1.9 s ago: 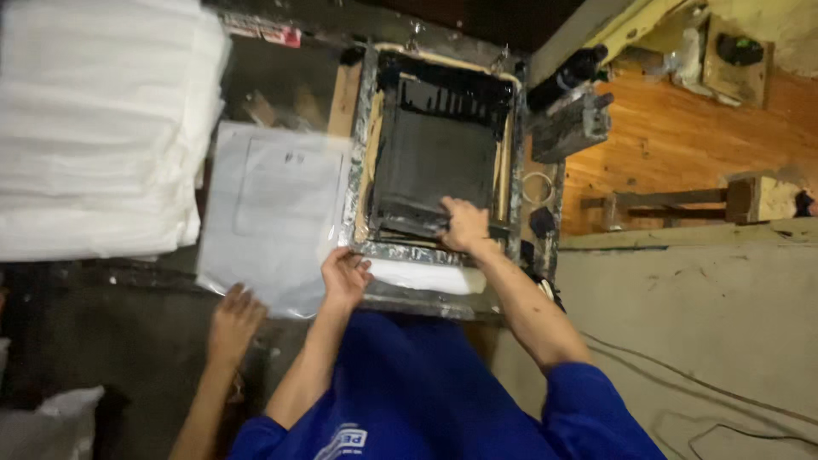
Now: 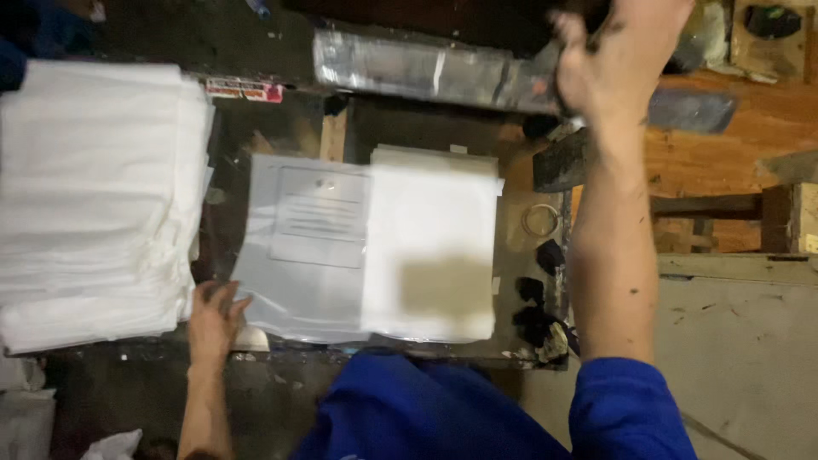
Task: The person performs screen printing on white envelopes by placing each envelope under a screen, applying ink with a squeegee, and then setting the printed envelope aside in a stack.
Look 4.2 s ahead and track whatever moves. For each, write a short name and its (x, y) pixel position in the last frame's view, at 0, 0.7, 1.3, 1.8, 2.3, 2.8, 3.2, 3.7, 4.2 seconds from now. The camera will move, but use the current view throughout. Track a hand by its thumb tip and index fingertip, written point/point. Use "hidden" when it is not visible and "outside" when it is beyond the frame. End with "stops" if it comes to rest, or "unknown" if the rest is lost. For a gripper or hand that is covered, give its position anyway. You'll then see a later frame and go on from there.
hinged screen printing frame: hidden (430, 207) (430, 207) (432, 205) (505, 51) (492, 74) (438, 224) (426, 205) (426, 205)
ink-stained squeegee: hidden (436, 279) (443, 206) (496, 200) outside (583, 22) (468, 268) (438, 285) (438, 150)
translucent white envelope: (307, 249) (275, 250) (275, 250) (275, 250) (275, 250) hidden hidden hidden hidden
translucent white envelope: (431, 247) (431, 247) (431, 247) (431, 247) (432, 248) (339, 264) (266, 314) (266, 314) hidden
left hand: (248, 299)/(242, 283) (343, 301)/(348, 300) (342, 314)/(342, 319) (379, 299)/(371, 273) (389, 294)/(378, 287) (266, 282)/(259, 272) (357, 336)/(349, 310) (349, 305)/(352, 311) (349, 311)/(350, 318)

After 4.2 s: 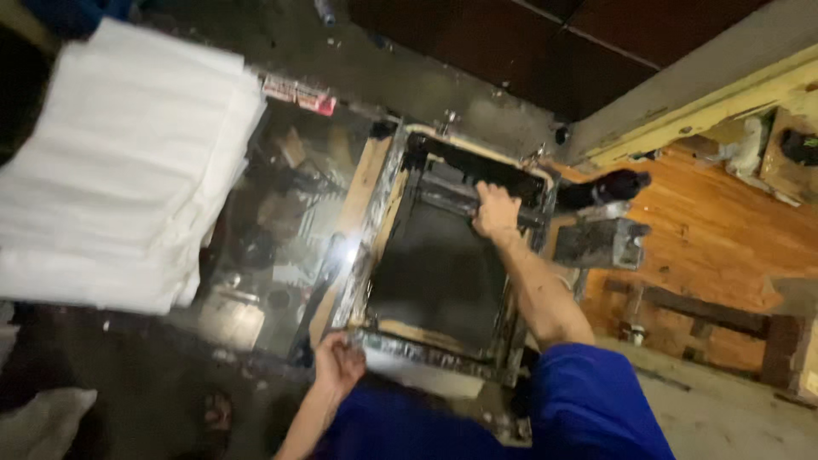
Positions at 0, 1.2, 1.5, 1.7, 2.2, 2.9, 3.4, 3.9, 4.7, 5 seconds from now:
hinged screen printing frame: (447, 253) (575, 169) (481, 261) (449, 272) (448, 253) (462, 263) (567, 165) (565, 172) (450, 248) (450, 248)
ink-stained squeegee: (476, 202) (666, 138) (522, 292) (461, 317) (471, 215) (482, 333) (675, 150) (666, 171) (446, 304) (479, 183)
translucent white envelope: hidden (335, 266) (284, 246) (284, 246) (284, 246) (284, 246) (284, 246) hidden hidden hidden
translucent white envelope: hidden (415, 377) (415, 377) (415, 377) (415, 377) (415, 377) (447, 296) (312, 284) (211, 343) (211, 343)
left hand: (348, 339)/(347, 345) (262, 309)/(256, 296) (297, 335)/(304, 313) (336, 336)/(344, 342) (333, 332)/(336, 341) (365, 352)/(347, 335) (406, 328)/(400, 323) (249, 291)/(234, 266) (340, 333)/(335, 344) (340, 333)/(338, 339)
right hand: (477, 221)/(479, 196) (633, 154)/(699, 105) (522, 314)/(538, 290) (461, 331)/(467, 303) (476, 227)/(477, 208) (492, 361)/(500, 331) (646, 154)/(683, 125) (616, 196)/(669, 158) (440, 311)/(444, 293) (474, 197)/(481, 173)

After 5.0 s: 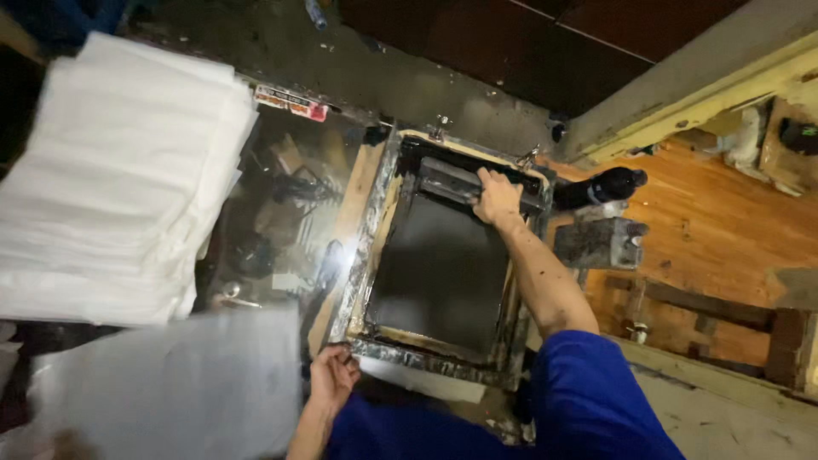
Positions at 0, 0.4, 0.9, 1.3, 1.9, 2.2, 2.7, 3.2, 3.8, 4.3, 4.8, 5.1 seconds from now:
hinged screen printing frame: (445, 256) (447, 275) (526, 213) (534, 187) (447, 257) (450, 250) (450, 250) (495, 236) (570, 132) (543, 197) (496, 242) (449, 260)
ink-stained squeegee: (476, 188) (450, 351) (613, 190) (662, 178) (428, 330) (461, 240) (442, 297) (558, 270) (683, 113) (643, 179) (553, 260) (459, 305)
translucent white envelope: (422, 381) (422, 381) (439, 315) (309, 289) (276, 274) (276, 274) (276, 274) (276, 274) (276, 274) (276, 274) hidden hidden
translucent white envelope: hidden hidden hidden (416, 373) (416, 373) (416, 373) (416, 373) (416, 373) (433, 286) (434, 285) (279, 288) (270, 282)
left hand: (340, 342)/(338, 348) (346, 354)/(333, 366) (384, 326)/(375, 319) (224, 322)/(218, 311) (336, 338)/(342, 344) (336, 335)/(337, 344) (337, 345)/(335, 345) (375, 345)/(372, 314) (372, 325)/(365, 308) (366, 324)/(374, 294) (265, 349)/(245, 323) (343, 339)/(348, 338)
right hand: (471, 201)/(478, 177) (450, 362)/(450, 336) (603, 238)/(642, 187) (624, 210)/(673, 156) (432, 344)/(441, 313) (461, 254)/(462, 228) (440, 310)/(445, 285) (553, 302)/(581, 265) (657, 104)/(703, 114) (600, 209)/(641, 169) (545, 290)/(574, 266) (457, 326)/(464, 299)

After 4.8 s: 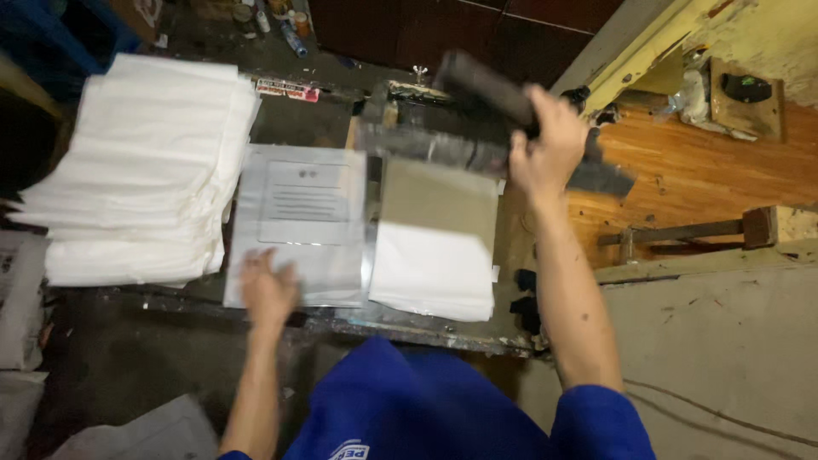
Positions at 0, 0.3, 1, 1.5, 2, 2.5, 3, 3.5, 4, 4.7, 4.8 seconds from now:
hinged screen printing frame: (473, 128) (443, 189) (436, 199) (449, 162) (497, 56) (500, 75) (495, 84) (495, 91) (496, 95) (476, 83) (475, 82)
ink-stained squeegee: (511, 102) (457, 216) (453, 136) (467, 205) outside (560, 25) (545, 37) (559, 51) (560, 54) (517, 20) (515, 18)
translucent white envelope: (435, 240) (435, 240) (435, 240) (435, 240) (436, 209) (373, 214) (382, 221) (361, 220) (297, 208) (360, 154) (360, 154)
translucent white envelope: hidden hidden hidden hidden hidden hidden hidden (351, 290) (353, 252) (426, 223) (427, 224)
left hand: (295, 271)/(276, 250) (362, 269)/(365, 271) (357, 277)/(353, 280) (380, 248)/(358, 244) (393, 259)/(384, 245) (323, 252)/(316, 252) (346, 240)/(339, 241) (297, 240)/(285, 222) (262, 247)/(257, 237) (467, 264)/(465, 232) (470, 265)/(468, 233)
right hand: (513, 136)/(526, 96) (458, 235)/(460, 209) (456, 151)/(454, 129) (479, 227)/(481, 197) (539, 22)/outside (537, 26)/(558, 5) (523, 58)/(539, 15) (521, 56)/(543, 22) (522, 59)/(539, 19) (516, 48)/(530, 7) (515, 44)/(530, 3)

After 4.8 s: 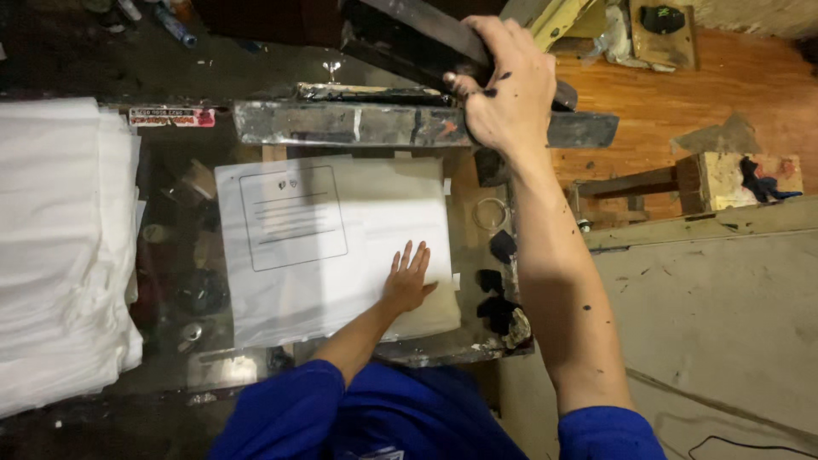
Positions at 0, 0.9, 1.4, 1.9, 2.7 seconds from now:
hinged screen printing frame: (409, 112) (405, 111) (385, 211) (385, 207) (379, 188)
ink-stained squeegee: (447, 49) (469, 50) (405, 257) (391, 164) (442, 200)
translucent white envelope: (383, 249) (387, 244) (385, 323) stops
left hand: (437, 283)/(429, 248) (423, 282)/(401, 228) (334, 324)/(310, 319) (335, 322)/(307, 317) (351, 301)/(327, 288)
right hand: (453, 79)/(464, 29) (450, 78)/(468, 23) (407, 271)/(402, 244) (400, 182)/(395, 153) (455, 225)/(458, 191)

